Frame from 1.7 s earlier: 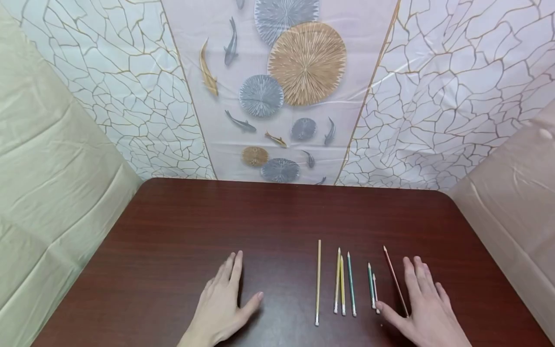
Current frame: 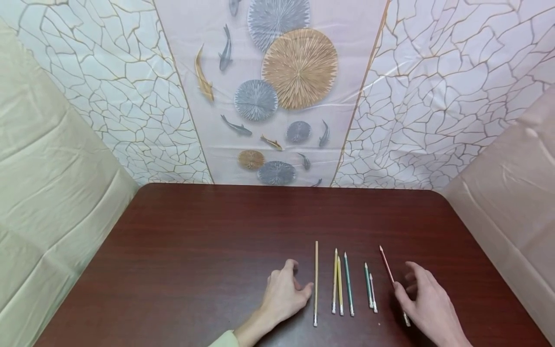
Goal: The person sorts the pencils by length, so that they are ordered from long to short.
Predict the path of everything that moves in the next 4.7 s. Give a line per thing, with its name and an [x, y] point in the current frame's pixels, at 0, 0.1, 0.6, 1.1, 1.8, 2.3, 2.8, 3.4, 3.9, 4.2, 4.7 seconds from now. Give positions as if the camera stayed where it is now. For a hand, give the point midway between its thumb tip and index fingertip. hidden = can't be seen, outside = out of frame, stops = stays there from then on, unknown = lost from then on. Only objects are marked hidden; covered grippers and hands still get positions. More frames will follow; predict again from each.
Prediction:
long unsharpened yellow pencil: [317, 283] [317, 283] [317, 283] [317, 283] [317, 283] [314, 283] [314, 283] [313, 281] [307, 279] [306, 280] [298, 280]
left hand: [310, 273] [312, 273] [320, 273] [322, 274] [323, 275] [321, 276] [320, 274] [318, 272] [313, 271] [312, 271] [305, 272]
right hand: [405, 272] [405, 272] [404, 271] [399, 273] [397, 274] [397, 276] [397, 278] [399, 279] [401, 278] [399, 276] [388, 275]

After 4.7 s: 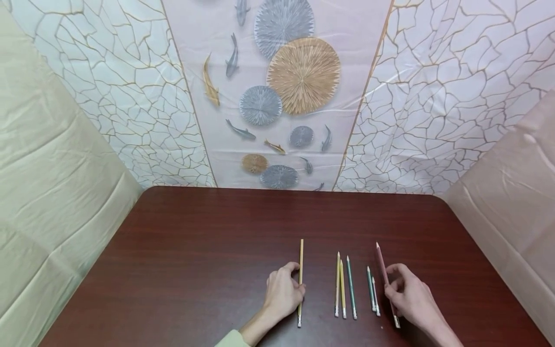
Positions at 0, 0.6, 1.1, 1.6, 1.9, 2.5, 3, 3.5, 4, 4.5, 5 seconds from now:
long unsharpened yellow pencil: [301, 282] [291, 283] [284, 284] [273, 284] [268, 284] [257, 284] [251, 284] [245, 284] [241, 284] stops
red pencil: [387, 283] [368, 282] [348, 280] [331, 280] [321, 280] [303, 280] [288, 283] [278, 282] [266, 282] [257, 283] [253, 284]
left hand: [308, 274] [299, 275] [291, 277] [280, 276] [275, 275] [265, 275] [259, 275] [253, 274] [249, 274] stops
right hand: [390, 278] [372, 277] [353, 276] [335, 275] [326, 275] [307, 274] [293, 276] [283, 276] [271, 276] [262, 276] [259, 277]

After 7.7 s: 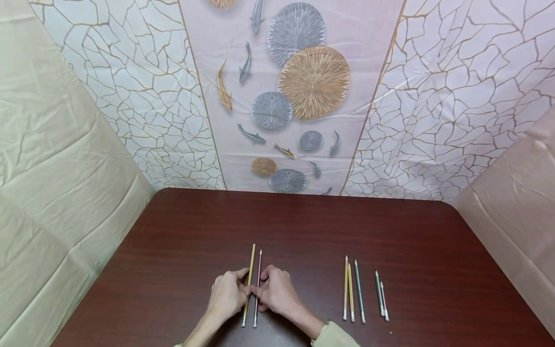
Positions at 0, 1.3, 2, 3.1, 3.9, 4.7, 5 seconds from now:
left hand: [257, 275] [252, 272] [262, 272] [273, 272] [281, 274] [293, 276] [299, 278]
right hand: [260, 283] [265, 283] [276, 280] [302, 277] [326, 275] [344, 276] [351, 276]

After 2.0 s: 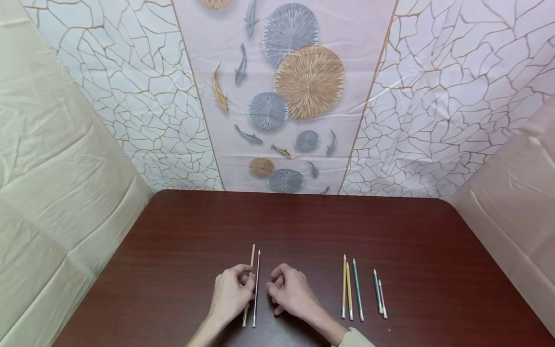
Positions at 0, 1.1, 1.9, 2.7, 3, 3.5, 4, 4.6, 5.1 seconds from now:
left hand: [260, 271] [271, 272] [279, 273] [291, 275] [297, 277] [306, 279] [320, 280] [331, 280] [341, 281]
right hand: [274, 280] [300, 276] [324, 274] [342, 274] [349, 275] [356, 277] [361, 279] [364, 281] [366, 282]

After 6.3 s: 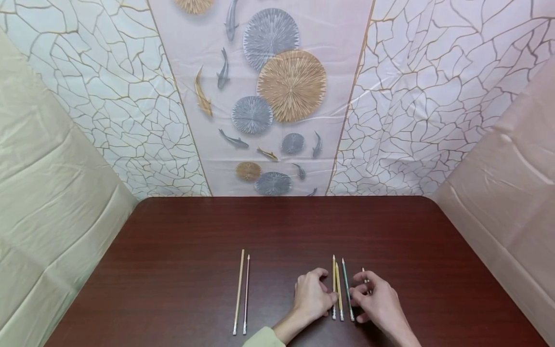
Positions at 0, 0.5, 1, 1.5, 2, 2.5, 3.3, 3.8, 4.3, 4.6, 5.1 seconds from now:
sharpened yellow pencil: [334, 286] [334, 286] [334, 286] [330, 285] [328, 284] [327, 285] [326, 286] [326, 287] [326, 286] [323, 285] [316, 284]
left hand: [337, 280] [337, 281] [337, 282] [336, 282] [334, 284] [333, 288] [332, 291] [333, 286] [331, 282] [327, 280] [322, 280]

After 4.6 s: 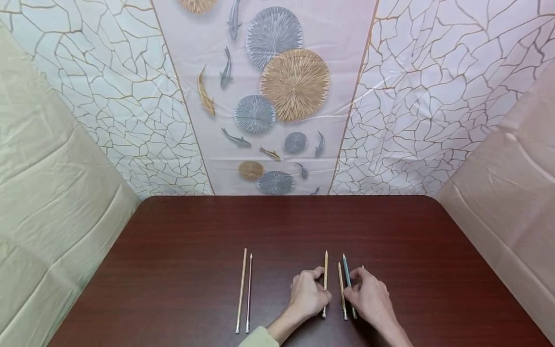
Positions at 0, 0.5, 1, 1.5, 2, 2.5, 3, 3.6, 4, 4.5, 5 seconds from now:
sharpened yellow pencil: [325, 284] [318, 283] [309, 284] [300, 285] [292, 285] [284, 287] [275, 287] [268, 287] [265, 288] [262, 289] [259, 290]
long green pencil: [349, 285] [342, 285] [336, 285] [333, 285] [331, 286] [328, 286] [328, 287] [324, 287] [323, 288] stops
left hand: [330, 279] [324, 279] [316, 280] [306, 281] [299, 284] [290, 289] [281, 292] [274, 291] [271, 292] [269, 293] [266, 295]
right hand: [353, 282] [347, 282] [341, 282] [339, 282] [336, 283] [334, 284] [333, 284] [329, 283] [328, 284] stops

